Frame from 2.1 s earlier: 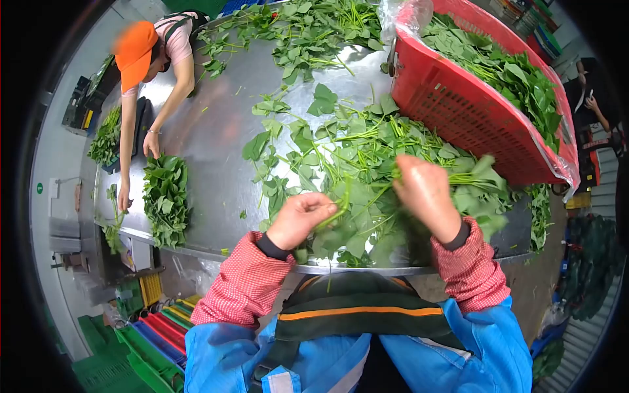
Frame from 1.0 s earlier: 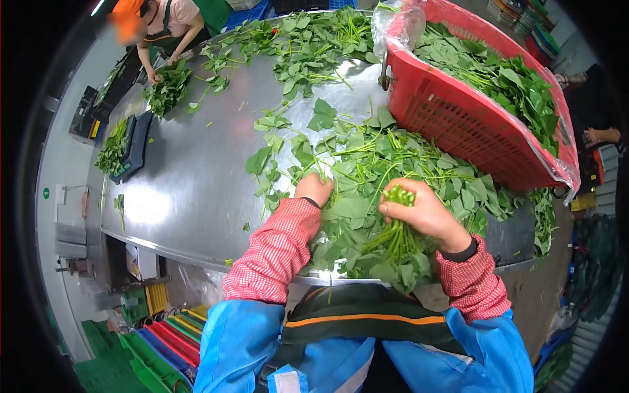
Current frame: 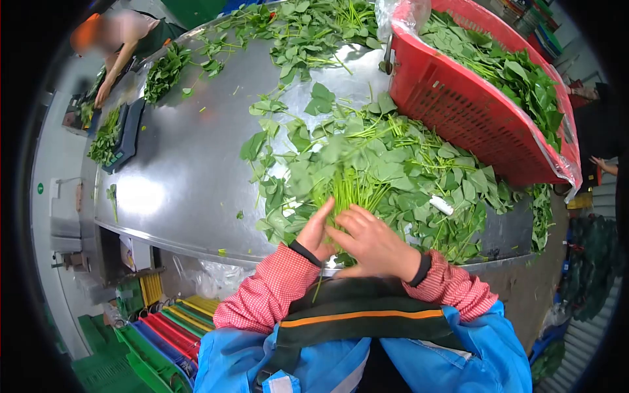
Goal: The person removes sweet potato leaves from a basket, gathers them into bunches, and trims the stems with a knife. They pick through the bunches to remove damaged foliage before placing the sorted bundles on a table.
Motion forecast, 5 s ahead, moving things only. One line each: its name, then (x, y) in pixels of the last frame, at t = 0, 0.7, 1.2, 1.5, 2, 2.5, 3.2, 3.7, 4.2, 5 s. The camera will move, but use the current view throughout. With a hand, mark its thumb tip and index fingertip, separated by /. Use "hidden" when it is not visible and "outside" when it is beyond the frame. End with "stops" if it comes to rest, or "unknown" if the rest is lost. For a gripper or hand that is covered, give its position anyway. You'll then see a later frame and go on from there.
bunch of sweet potato leaves: (346, 187) (351, 200) (329, 178) (332, 177) (259, 95) (195, 128) stops
red plastic basket: (482, 96) (482, 96) (482, 96) (482, 96) (482, 96) (482, 96) (482, 96) (487, 86) (475, 85) (472, 82)
left hand: (329, 198)/(352, 205) (358, 240)/(367, 237) (356, 235)/(359, 221) (322, 207)/(336, 201) (240, 148)/(248, 135) (172, 155)/(172, 119) (230, 163)/(234, 147) (442, 99)/(466, 59) (447, 86)/(465, 61) (447, 82)/(463, 63)
right hand: (338, 261)/(333, 229) (391, 197)/(402, 196) (349, 221)/(356, 189) (339, 209)/(344, 207) (239, 243)/(239, 239) (222, 217)/(223, 212) (264, 199)/(271, 182) (493, 93)/(491, 91) (492, 108)/(495, 89) (494, 109)/(497, 100)

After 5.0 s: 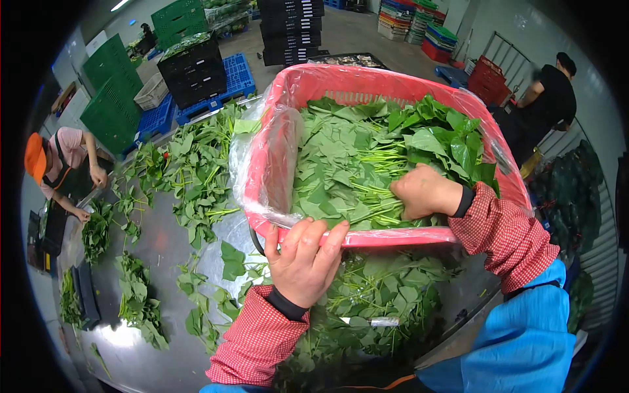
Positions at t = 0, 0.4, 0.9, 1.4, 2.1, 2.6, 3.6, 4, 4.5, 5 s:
red plastic basket: (378, 162) (380, 163) (377, 161) (381, 161) (384, 161) (383, 161) (379, 161) (379, 161) (383, 167) (393, 208)
bunch of sweet potato leaves: (364, 182) (353, 136) (353, 160) (347, 166) (350, 180) (345, 154) (359, 161) (349, 164) (342, 114) (216, 29)
right hand: (407, 214)/(408, 197) (396, 171)/(401, 156) (396, 172)/(400, 161) (369, 186)/(397, 171) (404, 220)/(403, 187) (400, 176)/(392, 146) (411, 184)/(401, 135) (402, 187)/(381, 144) (397, 140)/(392, 106) (334, 128)/(286, 53)

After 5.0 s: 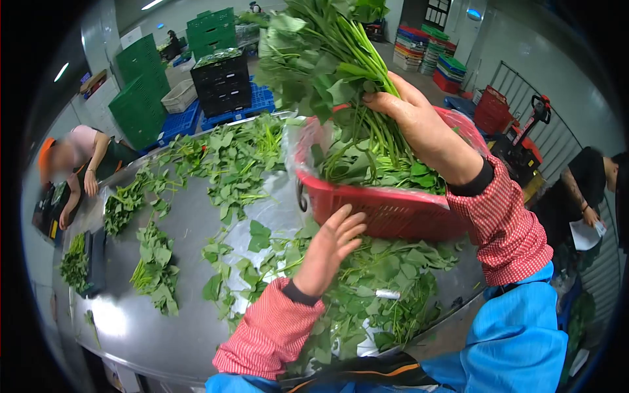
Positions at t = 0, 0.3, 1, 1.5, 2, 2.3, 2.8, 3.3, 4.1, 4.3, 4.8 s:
bunch of sweet potato leaves: (334, 64) (230, 155) (298, 292) (313, 302) (306, 306) (272, 312) (266, 326) (293, 339) (298, 339) (302, 337) (320, 338)
white-handled knife: (381, 293) (381, 293) (381, 293) (381, 293) (381, 293) hidden hidden hidden (344, 294) (359, 302) (366, 290)
left hand: (326, 225)/(350, 208) (261, 228)/(288, 212) (290, 330)/(294, 323) (313, 341)/(309, 332) (306, 332)/(326, 314) (277, 298)/(266, 271) (272, 307)/(271, 287) (303, 327)/(305, 319) (312, 326)/(312, 320) (317, 323)/(317, 316) (333, 322)/(337, 304)
right hand: (368, 97)/(352, 77) (279, 251)/(278, 188) (313, 305)/(303, 306) (311, 329)/(313, 319) (321, 327)/(311, 322) (361, 288)/(356, 290) (349, 292)/(353, 287) (381, 297)/(383, 290) (349, 314)/(345, 300) (356, 310)/(352, 294) (359, 298)/(365, 296)

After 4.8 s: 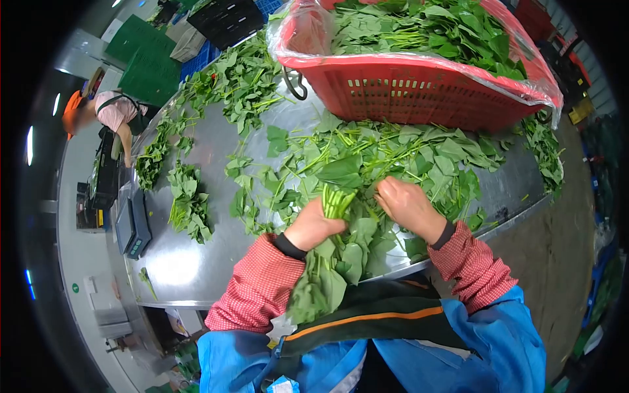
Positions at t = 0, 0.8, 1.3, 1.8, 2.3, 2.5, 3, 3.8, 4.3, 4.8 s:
bunch of sweet potato leaves: (329, 246) (312, 220) (309, 211) (320, 199) (299, 193) (290, 211) (285, 217) (293, 221) (272, 230) (283, 230)
white-handled knife: (376, 184) (392, 165) (396, 193) stops
left hand: (343, 226)/(350, 204) (315, 199)/(308, 175) (291, 165)/(292, 162) (339, 240)/(305, 199) (287, 233)/(264, 199) (271, 242)/(258, 202) (268, 250)/(248, 216) (290, 255)/(268, 220) (251, 245)/(266, 236) (271, 253)/(285, 244)
right hand: (376, 195)/(384, 193) (397, 185)/(403, 171) (312, 234)/(307, 194) (327, 219)/(319, 201) (332, 261)/(349, 248) (343, 249)/(352, 233) (363, 156)/(361, 155) (312, 207)/(324, 179) (364, 192)/(371, 185) (317, 188)/(329, 181)

